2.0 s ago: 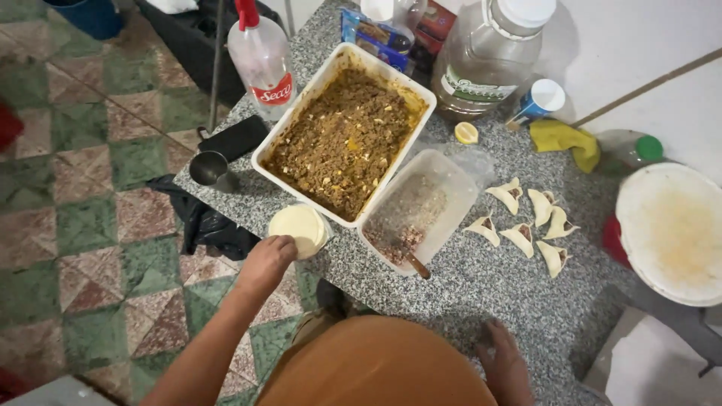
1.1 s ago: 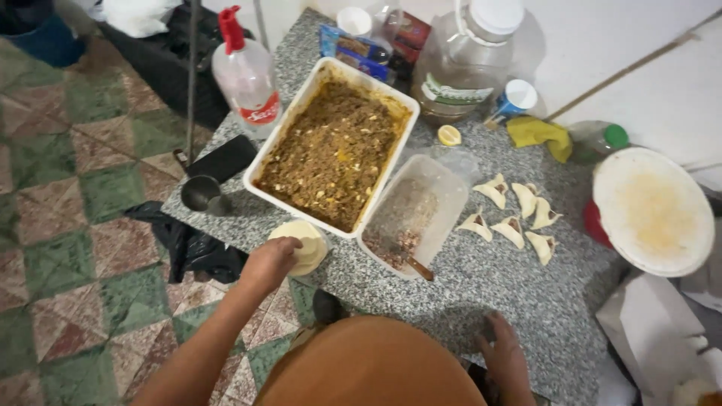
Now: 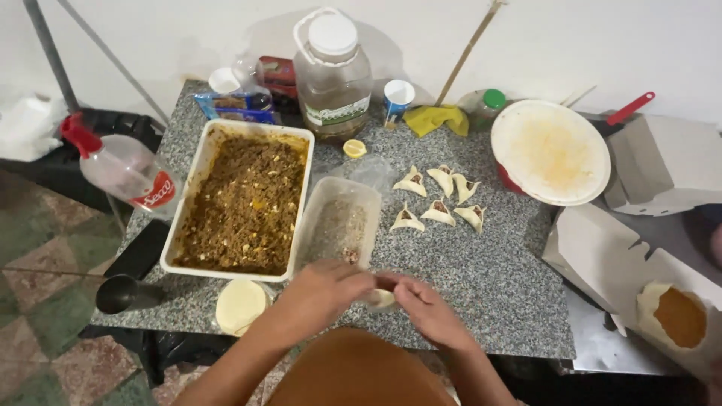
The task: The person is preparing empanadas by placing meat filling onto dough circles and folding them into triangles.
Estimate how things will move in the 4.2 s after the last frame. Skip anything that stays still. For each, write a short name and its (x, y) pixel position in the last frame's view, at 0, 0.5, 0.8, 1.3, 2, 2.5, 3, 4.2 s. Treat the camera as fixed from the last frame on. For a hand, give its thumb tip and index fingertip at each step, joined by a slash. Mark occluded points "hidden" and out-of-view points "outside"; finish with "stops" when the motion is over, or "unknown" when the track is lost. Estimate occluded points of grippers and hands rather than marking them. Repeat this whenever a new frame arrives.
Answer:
dough circle (empanada): (380, 298) (448, 293) (472, 263) (493, 253) (556, 284) (555, 271) (395, 278) (290, 309)
wooden-handled fork: (354, 279) (354, 279) (354, 279) (354, 279) (354, 279) (354, 279) hidden (343, 268)
clear plastic separator film: hidden hidden (456, 276) (488, 267) (389, 173) (408, 166) hidden hidden
left hand: (372, 293)/(372, 292) (462, 268)/(463, 272) (447, 261)/(470, 255) (494, 258)/(495, 258) (370, 179)/(368, 170) (393, 165)/(404, 161) (363, 253)/(396, 239) (254, 299)/(293, 274)
right hand: (393, 289)/(373, 284) (467, 275)/(447, 260) (499, 260)/(485, 252) (503, 254)/(485, 248) (576, 287)/(562, 276) (564, 278)/(557, 261) (412, 257)/(405, 228) (341, 281)/(337, 276)

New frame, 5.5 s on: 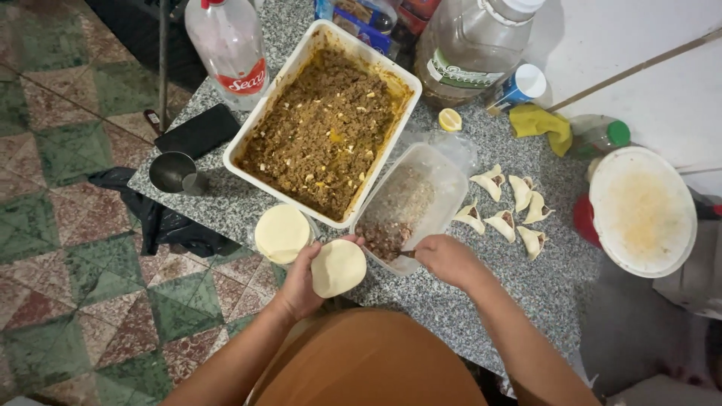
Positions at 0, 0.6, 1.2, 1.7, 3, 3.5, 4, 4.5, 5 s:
dough circle (empanada): (337, 268) (338, 267) (336, 266) (337, 264) (326, 243) (382, 216) (380, 217) (354, 218) (329, 233)
wooden-handled fork: (406, 253) (398, 236) (415, 236) (406, 227) (412, 248) (406, 230) (410, 237) (425, 242) (403, 232)
left hand: (316, 243)/(354, 233) (317, 242)/(354, 234) (315, 241)/(353, 233) (315, 239)/(354, 231) (300, 222)/(332, 208) (358, 188)/(391, 183) (357, 188)/(391, 183) (332, 189)/(363, 187) (303, 209)/(331, 197)
right hand: (414, 254)/(414, 254) (404, 246)/(395, 242) (428, 243)/(417, 238) (417, 231)/(404, 225) (440, 265)/(429, 252) (426, 274)/(427, 242) (436, 272)/(430, 248) (452, 275)/(445, 253) (411, 245)/(405, 235)

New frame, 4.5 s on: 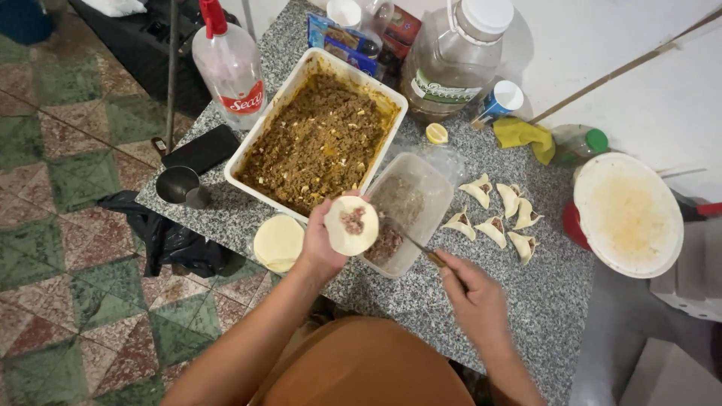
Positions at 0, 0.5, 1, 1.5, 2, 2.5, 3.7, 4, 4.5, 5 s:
dough circle (empanada): (351, 226) (328, 242) (332, 245) (318, 246) (362, 227) (374, 218) (349, 230) (346, 229) (334, 233) (334, 235)
wooden-handled fork: (419, 246) (398, 239) (386, 248) (388, 258) (389, 240) (406, 236) (412, 243) (410, 244) (402, 249) (388, 247)
left hand: (329, 199)/(358, 197) (302, 219)/(329, 208) (308, 224)/(335, 214) (295, 225)/(320, 212) (340, 200)/(370, 196) (359, 190)/(381, 185) (333, 203)/(354, 191) (332, 209)/(352, 193) (317, 216)/(337, 196) (317, 217)/(336, 198)
right hand: (445, 274)/(437, 253) (405, 249)/(400, 241) (390, 255)/(385, 248) (417, 269)/(405, 260) (406, 276)/(403, 247) (422, 277)/(426, 246) (422, 253)/(415, 247) (425, 249)/(418, 246) (421, 248)/(413, 248) (393, 249)/(387, 244)

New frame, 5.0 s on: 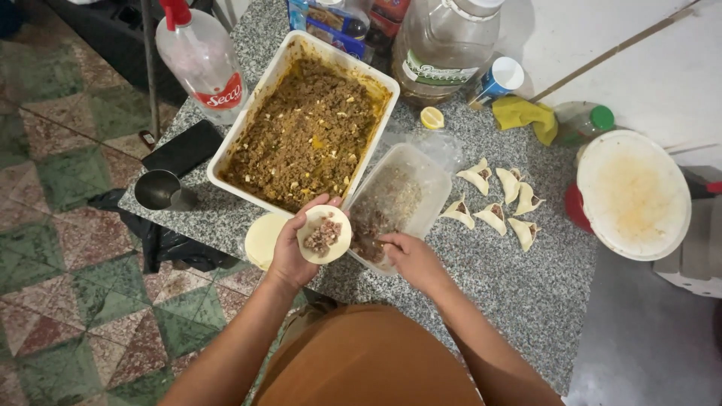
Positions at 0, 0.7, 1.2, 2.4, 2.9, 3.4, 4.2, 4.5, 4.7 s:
dough circle (empanada): (324, 235) (312, 237) (341, 229) (353, 217) (341, 219) (377, 236) (484, 283) (507, 289) (516, 295)
wooden-handled fork: (381, 244) (386, 249) (391, 239) (396, 239) (416, 235) (410, 251) (402, 246) stops
left hand: (305, 218)/(325, 195) (290, 219)/(311, 199) (320, 197)/(346, 195) (332, 186)/(357, 184) (318, 189)/(346, 182) (363, 213)/(386, 196) (483, 262)/(498, 251) (503, 270)/(519, 258) (520, 277)/(534, 264)
right hand: (385, 247)/(380, 241) (418, 259)/(406, 249) (409, 267)/(399, 244) (420, 277)/(415, 249) (439, 269)/(430, 250) (421, 259)/(417, 245) (518, 290)/(512, 288) (533, 296)/(520, 294) (535, 298)/(528, 299)

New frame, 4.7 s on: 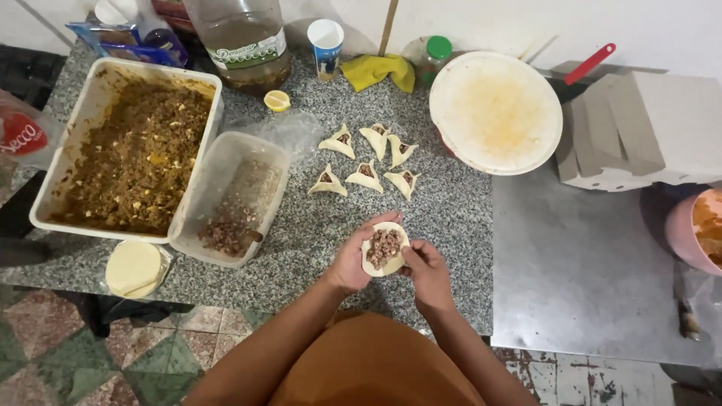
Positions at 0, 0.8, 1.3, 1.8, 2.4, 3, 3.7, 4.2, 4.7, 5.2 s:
left hand: (375, 229)/(393, 212) (384, 237)/(393, 226) (387, 246)/(396, 232) (364, 248)/(368, 230) (380, 239)/(381, 234) (368, 257)/(370, 255) (369, 261)/(375, 250) (363, 254)/(362, 252) (369, 255)/(366, 251) (372, 256)/(371, 252)
right hand: (406, 247)/(404, 250) (397, 241)/(397, 242) (395, 252)/(389, 242) (395, 240)/(396, 239) (384, 278)/(394, 269) (385, 268)/(389, 269) (397, 262)/(394, 253) (389, 251)/(377, 242) (386, 257)/(386, 251) (390, 251)/(385, 246)

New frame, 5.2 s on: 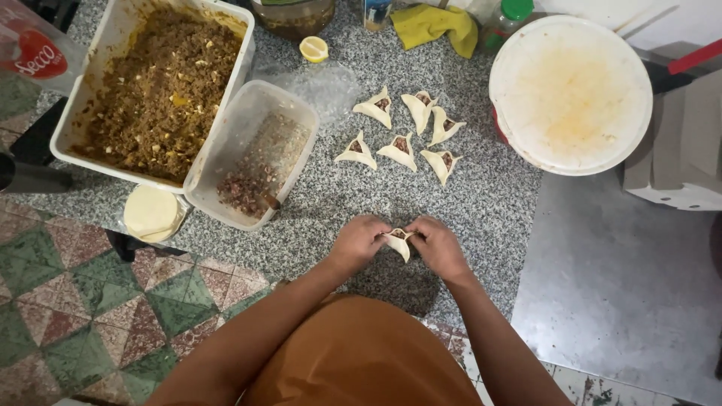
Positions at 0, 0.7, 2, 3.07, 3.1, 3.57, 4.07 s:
dough circle (empanada): (398, 241) (401, 243) (410, 240) (410, 243) (411, 242) (408, 234) (486, 196)
left hand: (389, 239)/(389, 234) (391, 241)/(392, 239) (408, 236)/(408, 227) (413, 225)/(417, 213) (414, 223)/(417, 210) (393, 237)/(397, 230) (460, 198)/(474, 186)
right hand: (409, 236)/(405, 230) (409, 238)/(407, 232) (408, 247)/(413, 225) (403, 253)/(411, 246) (404, 253)/(412, 247) (408, 249)/(413, 246) (479, 210)/(482, 209)

